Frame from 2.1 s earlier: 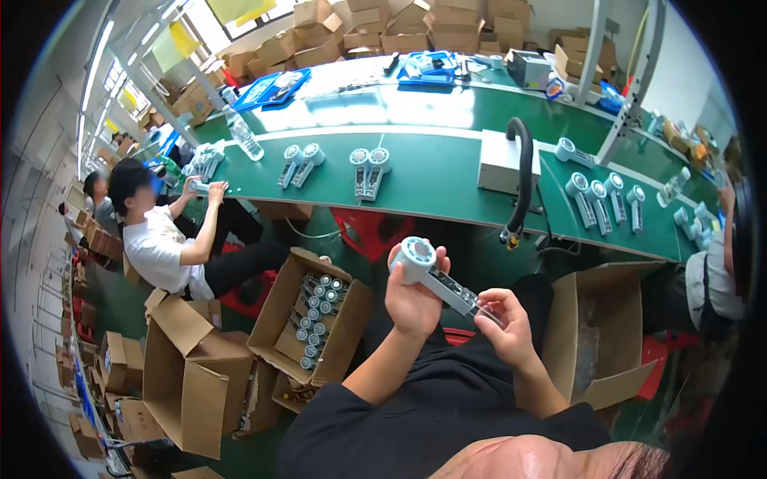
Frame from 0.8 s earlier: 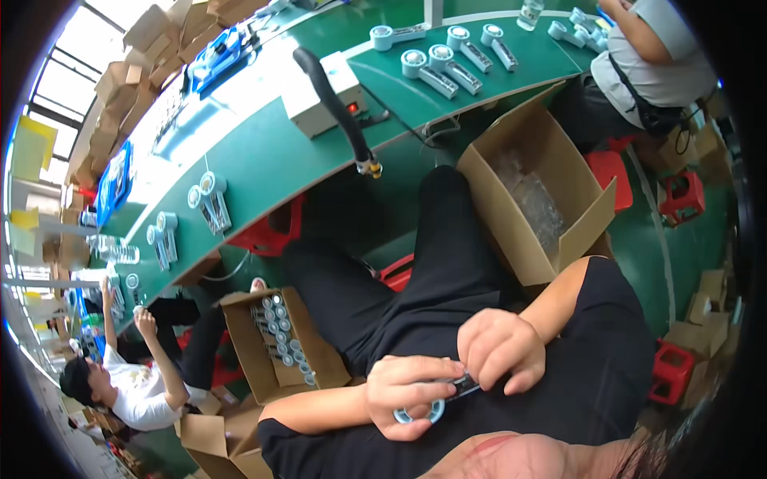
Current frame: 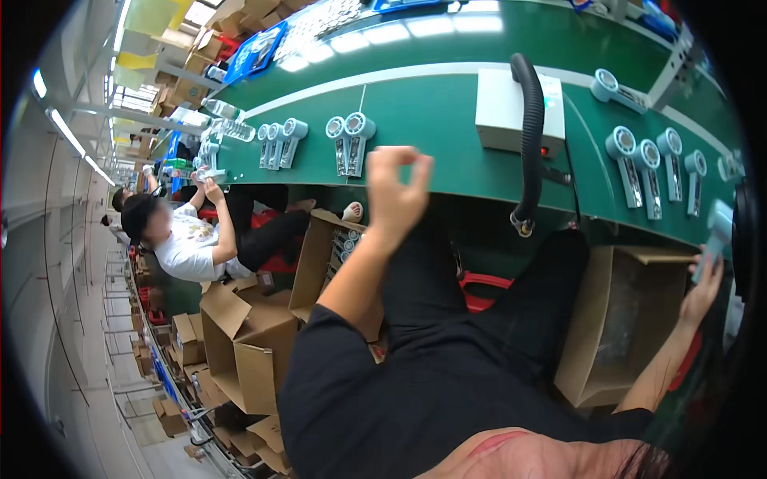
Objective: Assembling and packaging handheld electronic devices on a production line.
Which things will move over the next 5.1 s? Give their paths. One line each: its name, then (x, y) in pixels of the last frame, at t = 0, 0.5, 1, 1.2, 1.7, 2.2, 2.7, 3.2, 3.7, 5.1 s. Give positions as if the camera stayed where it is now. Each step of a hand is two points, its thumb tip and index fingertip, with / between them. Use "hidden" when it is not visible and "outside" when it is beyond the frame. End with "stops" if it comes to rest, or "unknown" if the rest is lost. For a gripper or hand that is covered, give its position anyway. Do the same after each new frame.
light blue handheld fan: (356, 140) (358, 134) (386, 204) (423, 240) (456, 257) (498, 245) (524, 234) (442, 272) (414, 274) (347, 325)
clear plastic handle cover: hidden hidden hidden hidden hidden (642, 310) (580, 280) (527, 221) (511, 229) (426, 289)
left hand: (426, 164)/(416, 155) (359, 147)/(349, 136) (380, 207)/(401, 188) (428, 244)/(438, 233) (465, 259)/(466, 242) (507, 250)/(499, 223) (510, 207)/(520, 205) (404, 248)/(425, 233) (374, 259)/(394, 233) (325, 353)/(289, 317)
right hand: (707, 258)/(711, 244) (710, 237)/(730, 244) (624, 329)/(625, 336) (604, 353)/(608, 362) (606, 339)/(615, 346) (637, 301)/(645, 310) (598, 269)/(600, 261) (528, 209)/(524, 211) (501, 232)/(510, 216) (440, 276)/(422, 279)

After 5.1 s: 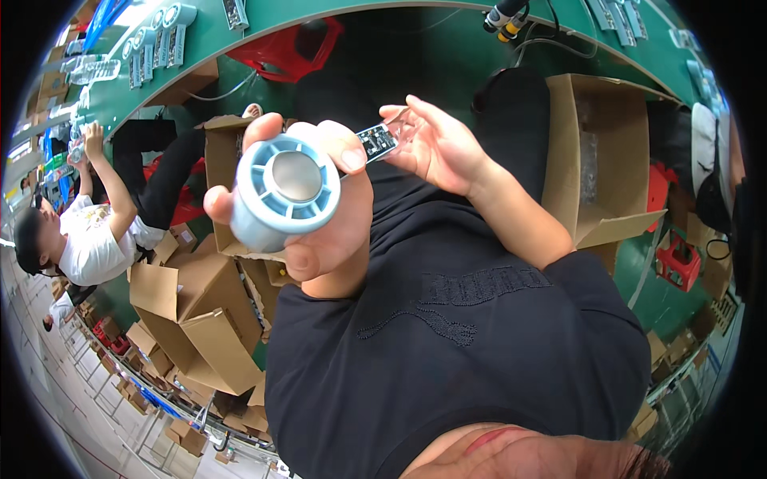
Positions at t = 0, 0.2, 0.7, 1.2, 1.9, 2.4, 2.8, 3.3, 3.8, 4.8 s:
light blue handheld fan: (314, 177) (328, 164) (359, 148) (403, 173) (431, 293) (449, 349) (452, 270) (547, 111) (658, 40) (655, 37)
clear plastic handle cover: (398, 121) (403, 124) (412, 131) (423, 159) (475, 287) (480, 332) (493, 255) hidden hidden hidden
left hand: (292, 260)/(192, 211) (315, 239)/(218, 181) (341, 202)/(304, 136) (372, 159)/(388, 147) (383, 266)/(430, 261) (434, 338)/(480, 306) (438, 224)/(472, 231) (413, 67)/(418, 58) (241, 8)/(218, 12) (265, 13)/outside
right hand: (415, 97)/(389, 109) (421, 101)/(402, 113) (415, 121)/(395, 143) (436, 141)/(422, 160) (504, 311)/(464, 287) (520, 365)/(502, 345) (508, 250)/(490, 231) (548, 152)/(539, 129) (649, 46)/(655, 56) unknown

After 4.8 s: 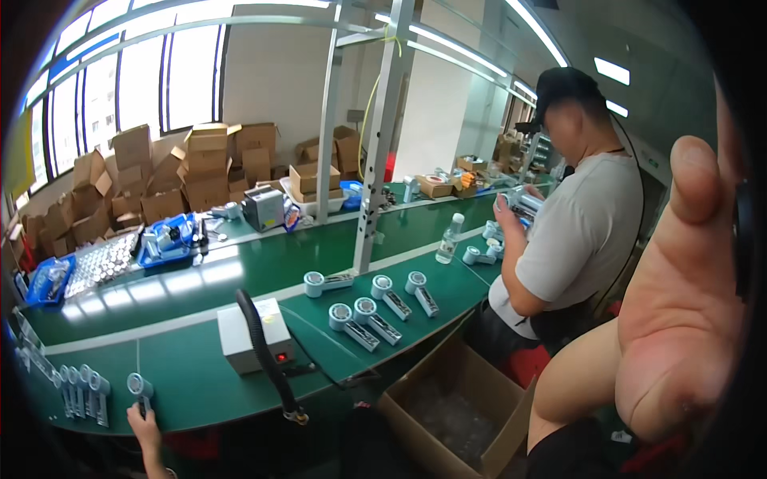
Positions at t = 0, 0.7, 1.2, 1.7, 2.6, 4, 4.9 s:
light blue handheld fan: (140, 392) (144, 383) (145, 401) (147, 422) (318, 424) (299, 413) (204, 478)
clear plastic handle cover: hidden hidden hidden (462, 381) (405, 409) (377, 412) (325, 398)
left hand: (166, 404)/(159, 390) (156, 394)/(149, 387) (171, 396)/(161, 379) (153, 431)/(153, 412) (325, 428)/(314, 410) (275, 410)/(288, 401) (173, 465)/(170, 437)

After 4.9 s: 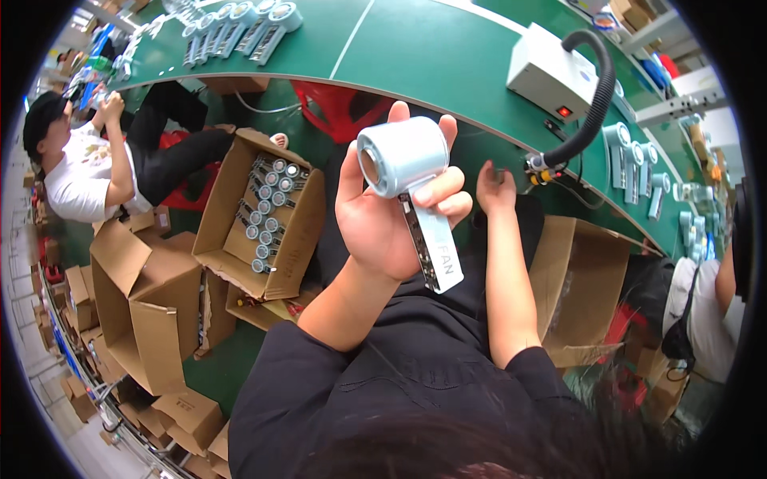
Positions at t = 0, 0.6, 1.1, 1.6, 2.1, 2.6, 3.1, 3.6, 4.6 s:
light blue handheld fan: (415, 192) (391, 211) (410, 204) (484, 193) (487, 195) (514, 253) (527, 264) (536, 256) (484, 201)
clear plastic handle cover: (499, 176) (470, 205) (487, 204) (541, 260) (534, 256) (533, 249) (538, 242) (531, 244) (519, 251)
left hand: (355, 146)/(394, 104) (330, 161)/(380, 106) (362, 156)/(410, 128) (476, 165)/(495, 179) (480, 167)/(501, 179) (501, 191)/(550, 205) (510, 199)/(569, 214) (525, 215)/(537, 181) (489, 214)/(484, 182)
right hand: (495, 169)/(487, 166) (478, 189)/(477, 183) (482, 213)/(477, 200) (546, 257)/(539, 253) (541, 251)/(534, 248) (540, 239)/(533, 235) (538, 239)/(529, 234) (535, 240)/(527, 235) (525, 243)/(517, 240)

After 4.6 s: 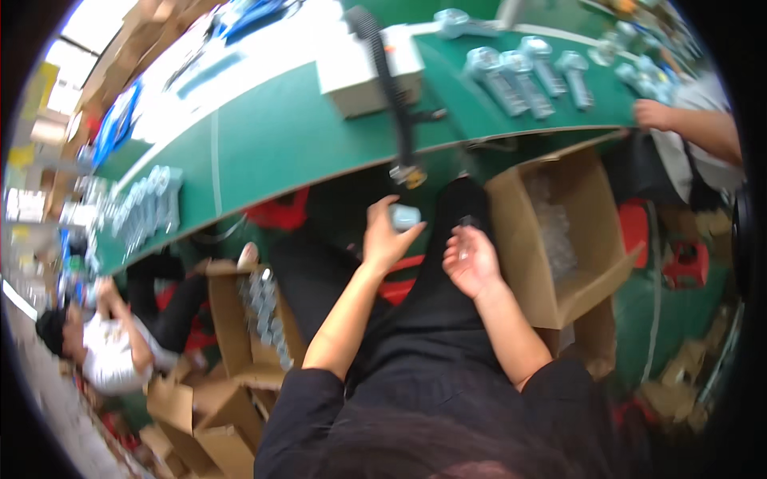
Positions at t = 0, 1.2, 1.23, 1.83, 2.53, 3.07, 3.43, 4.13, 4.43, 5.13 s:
light blue handheld fan: (404, 218) (326, 273) (321, 278) (306, 265) (379, 341) (369, 402) (304, 448) (465, 200) (593, 75) (570, 76)
light blue handheld fan: (171, 195) (171, 195) (171, 195) (171, 195) (171, 195) (171, 195) (171, 195) (171, 195) (172, 186) (345, 280)
clear plastic handle cover: (465, 239) (390, 199) (385, 206) (370, 283) (412, 341) (389, 411) (314, 447) hidden hidden hidden
left hand: (415, 226)/(394, 201) (300, 256)/(314, 249) (294, 263)/(307, 254) (261, 268)/(258, 252) (355, 316)/(374, 318) (336, 379)/(365, 388) (279, 448)/(307, 432) (184, 190)/(168, 178) (174, 199)/(156, 191) (361, 286)/(349, 263)
right hand: (466, 230)/(457, 231) (379, 205)/(377, 209) (375, 208)/(374, 212) (368, 296)/(366, 274) (409, 340)/(406, 329) (403, 412)/(382, 392) outside/(326, 438) (461, 212)/(445, 184) (591, 86)/(597, 83) (571, 221)/(576, 226)

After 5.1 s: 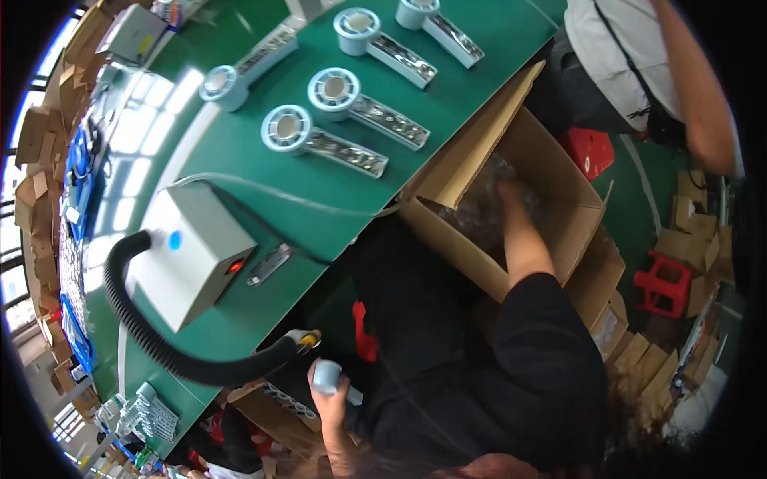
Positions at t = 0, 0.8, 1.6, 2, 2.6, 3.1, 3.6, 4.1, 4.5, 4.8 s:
light blue handheld fan: (332, 381) (308, 347) (350, 280) (315, 303) (258, 444) (249, 439) (254, 469) (274, 447) (346, 460) outside
clear plastic handle cover: hidden hidden (440, 259) (357, 254) (328, 279) (313, 385) (296, 457) (309, 443) (365, 450) outside
left hand: (347, 383)/(325, 366) (309, 336)/(308, 330) (329, 285)/(328, 266) (284, 319)/(293, 296) (243, 466)/(226, 438) (237, 462)/(222, 433) outside/(228, 471) (258, 471)/(245, 455) outside/(323, 464) outside
right hand: (518, 162)/(525, 162) (504, 219)/(517, 215) (449, 234)/(426, 234) (347, 241)/(342, 245) (321, 272)/(317, 267) (304, 383)/(289, 368) (316, 467)/(291, 452) (326, 444)/(318, 438) (350, 444)/(353, 446) outside

